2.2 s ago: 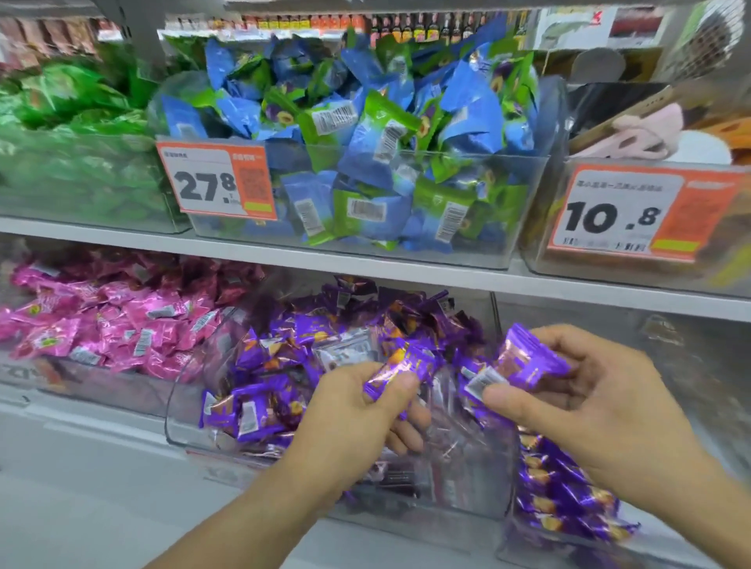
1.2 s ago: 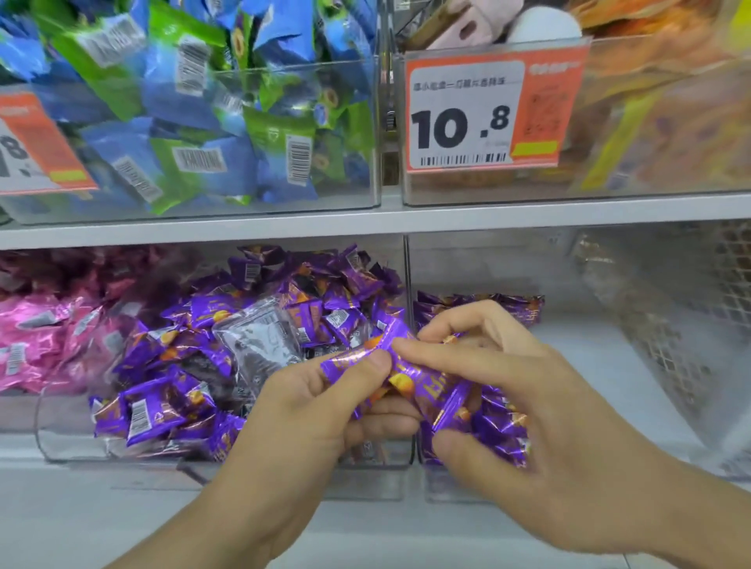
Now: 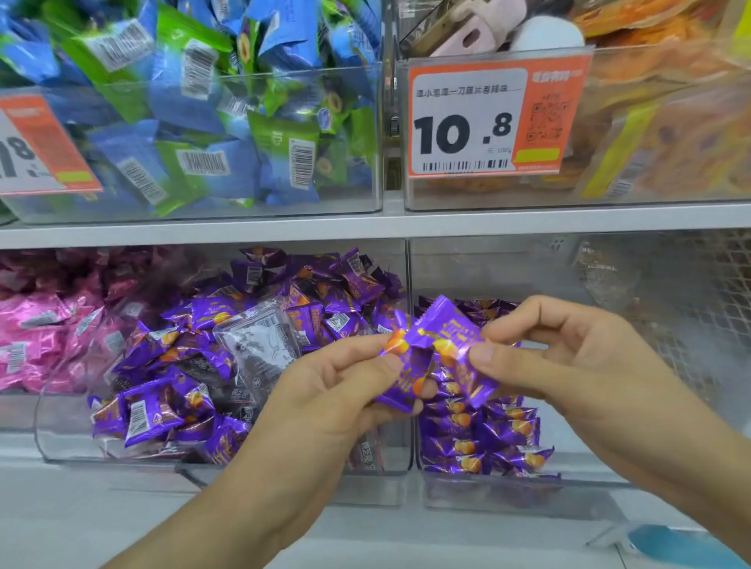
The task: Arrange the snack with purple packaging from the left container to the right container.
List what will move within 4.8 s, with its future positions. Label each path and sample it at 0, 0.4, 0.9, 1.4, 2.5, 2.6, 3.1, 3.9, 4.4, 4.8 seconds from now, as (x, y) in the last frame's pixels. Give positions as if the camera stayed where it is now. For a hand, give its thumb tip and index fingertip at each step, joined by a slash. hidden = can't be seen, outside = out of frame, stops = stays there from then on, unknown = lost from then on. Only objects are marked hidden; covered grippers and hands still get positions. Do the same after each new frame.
purple snack packet: (406, 361) (384, 364) (385, 343) (404, 325) (456, 351) (483, 334) (541, 329) (538, 331) (530, 330) (529, 330)
purple snack packet: (458, 348) (432, 366) (420, 375) (421, 359) (479, 377) (509, 359) (545, 338) (540, 340) (532, 339) (530, 339)
left hand: (419, 371)/(416, 356) (419, 379)/(415, 351) (392, 368)/(414, 339) (409, 330)/(440, 351) (458, 381)/(457, 353) (463, 379)/(448, 328) (438, 379)/(432, 324) stops
right hand: (484, 371)/(484, 354) (438, 404)/(435, 364) (435, 411)/(429, 375) (425, 381)/(430, 356) (464, 424)/(458, 360) (494, 389)/(495, 334) (544, 351)/(538, 321) (531, 357)/(543, 315) (544, 356)/(550, 336) (543, 353)/(545, 333)

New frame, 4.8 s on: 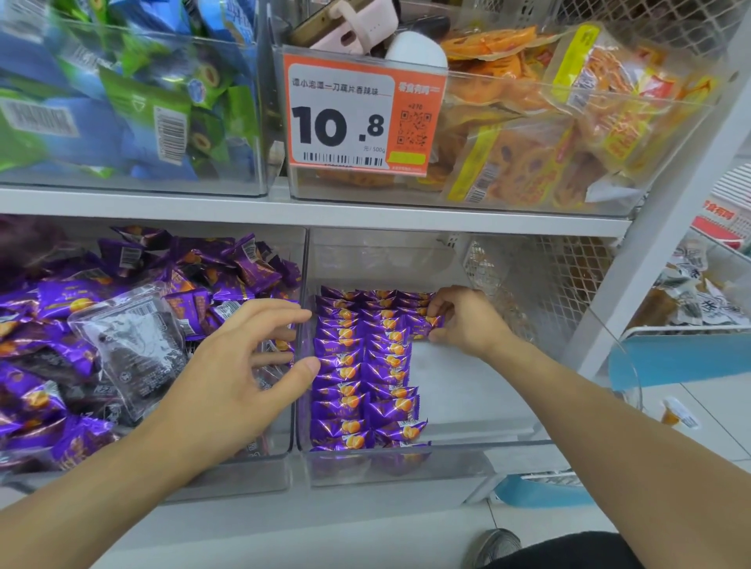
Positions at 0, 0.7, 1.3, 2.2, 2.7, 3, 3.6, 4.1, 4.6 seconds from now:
purple snack packet: hidden hidden (20, 415) (268, 347) (269, 318) (258, 334) (260, 314) (263, 317) (293, 340)
purple snack packet: hidden hidden (168, 354) (318, 304) (334, 309) (326, 317) (333, 303) (315, 311) (329, 344)
left hand: (316, 363)/(319, 314) (72, 362)/(83, 337) (43, 395)/(30, 391) (277, 357)/(279, 328) (283, 327)/(288, 300) (267, 325)/(277, 305) (275, 325)/(270, 289) (255, 317)/(273, 314) (293, 336)/(298, 324)
right hand: (431, 338)/(433, 320) (197, 344)/(188, 318) (173, 353)/(163, 352) (314, 337)/(317, 273) (332, 337)/(345, 277) (326, 339)/(327, 286) (336, 319)/(336, 297) (324, 325)/(319, 317) (295, 378)/(298, 310)

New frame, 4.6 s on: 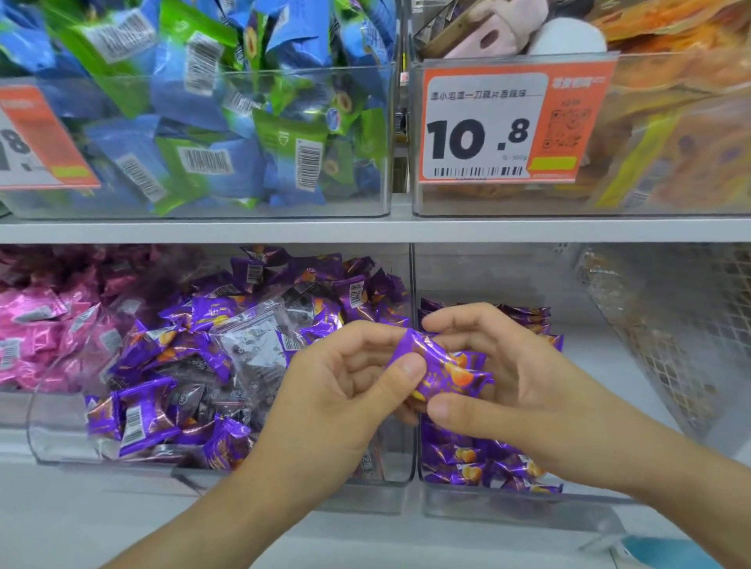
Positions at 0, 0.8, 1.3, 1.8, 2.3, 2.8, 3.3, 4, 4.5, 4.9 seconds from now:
purple snack packet: (420, 366) (557, 369) (549, 378) (545, 373) (547, 370) (545, 371) (546, 372) (545, 372) hidden hidden
purple snack packet: (461, 373) (561, 354) (553, 364) (552, 359) (548, 355) (545, 355) (546, 356) (544, 356) hidden hidden
left hand: (422, 362)/(422, 347) (441, 380)/(428, 322) (442, 378)/(429, 320) (441, 379)/(428, 321) (439, 375)/(429, 321) (438, 377)/(429, 323) (440, 378)/(429, 322) (440, 378)/(427, 318) (328, 367)/(324, 339) (289, 407)/(287, 368)
right hand: (427, 409)/(423, 333) (558, 381)/(552, 351) (554, 393)/(547, 358) (551, 385)/(550, 354) (540, 386)/(546, 350) (558, 385)/(561, 354) (550, 380)/(561, 354) (558, 382)/(571, 344) (405, 346)/(402, 354) (311, 353)/(319, 288)

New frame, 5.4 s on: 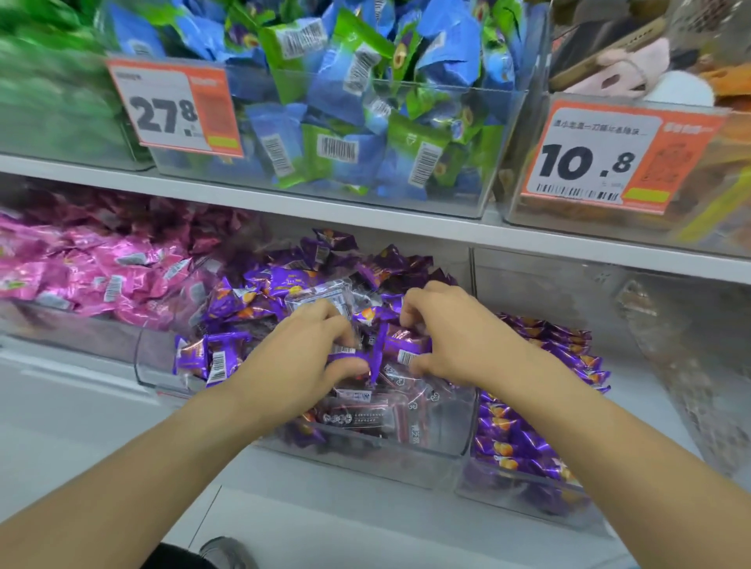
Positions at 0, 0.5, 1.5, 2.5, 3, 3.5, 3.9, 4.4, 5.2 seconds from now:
purple snack packet: (358, 355) (376, 339) (467, 357) (473, 350) (502, 338) (564, 351) (627, 403) (587, 414) (581, 413)
purple snack packet: (405, 346) (425, 316) (513, 343) (493, 344) (512, 357) (574, 334) (633, 392) (588, 400) (583, 398)
left hand: (371, 367)/(352, 350) (373, 298)/(395, 349) (471, 331)/(474, 345) (453, 319)/(471, 341) (499, 336)/(483, 338) (545, 356)/(531, 328) (505, 388)/(487, 311) (495, 391)/(481, 315) (494, 392)/(481, 313)
right hand: (412, 365)/(406, 327) (424, 343)/(427, 313) (499, 380)/(504, 318) (495, 373)/(491, 347) (522, 371)/(509, 328) (555, 401)/(560, 342) (624, 427)/(611, 388) (588, 430)/(577, 389) (585, 431)/(587, 379)

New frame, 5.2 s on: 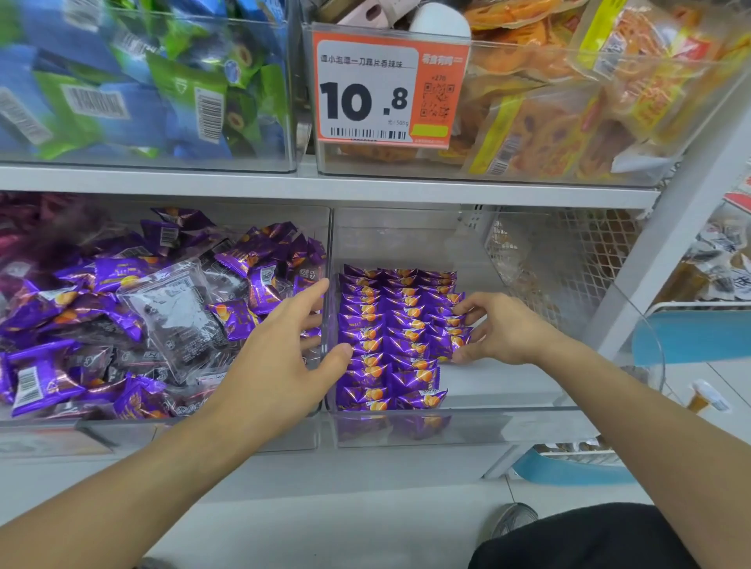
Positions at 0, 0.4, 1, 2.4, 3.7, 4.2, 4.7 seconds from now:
purple snack packet: (233, 318) (233, 318) (220, 324) (284, 301) (291, 281) (293, 292) (316, 267)
purple snack packet: hidden hidden (247, 281) (347, 272) (324, 311) (367, 317) (345, 302)
left hand: (348, 343)/(327, 270) (348, 342)/(331, 283) (197, 333)/(202, 311) (310, 318)/(297, 286) (308, 298)/(311, 275) (310, 304)/(320, 289) (329, 291)/(343, 276)
right hand: (451, 360)/(453, 315) (429, 302)/(439, 293) (255, 306)/(266, 278) (326, 288)/(342, 277) (312, 329)/(324, 293) (367, 339)/(356, 297) (346, 301)/(342, 263)

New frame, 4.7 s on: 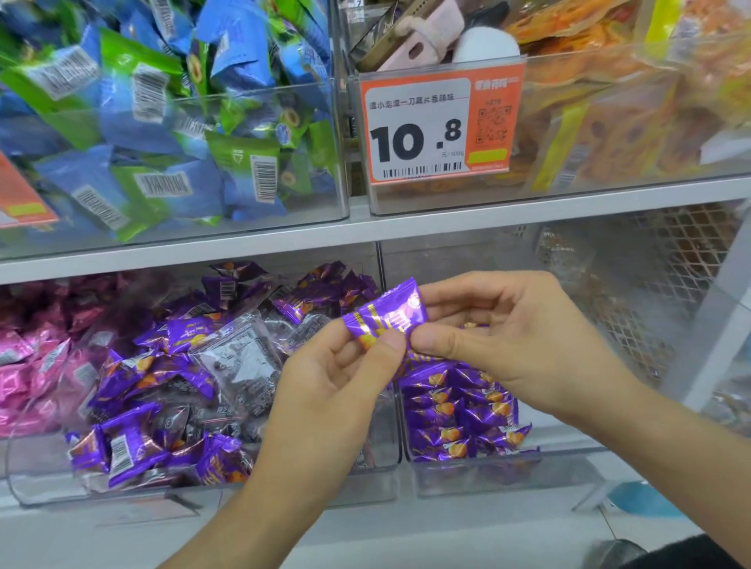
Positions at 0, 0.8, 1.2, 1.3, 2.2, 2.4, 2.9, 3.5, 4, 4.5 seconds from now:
purple snack packet: (385, 314) (400, 325) (407, 329) (405, 332) (555, 330) (549, 371) (537, 394) (540, 406) stops
purple snack packet: (420, 350) (436, 338) (429, 339) (431, 347) (565, 321) (557, 360) (541, 383) (543, 391) (537, 388) (534, 389)
left hand: (402, 340)/(411, 318) (412, 346)/(412, 311) (424, 350)/(411, 311) (424, 341)/(407, 312) (468, 406)/(410, 308) (431, 404)/(395, 319) (424, 396)/(392, 319) stops
right hand: (423, 349)/(410, 307) (428, 371)/(420, 304) (435, 375)/(424, 327) (436, 378)/(422, 334) (564, 362)/(550, 318) (569, 395)/(545, 356) (554, 417)/(530, 378) (554, 432)/(537, 377) (554, 431)/(541, 380) (564, 391)/(549, 350)

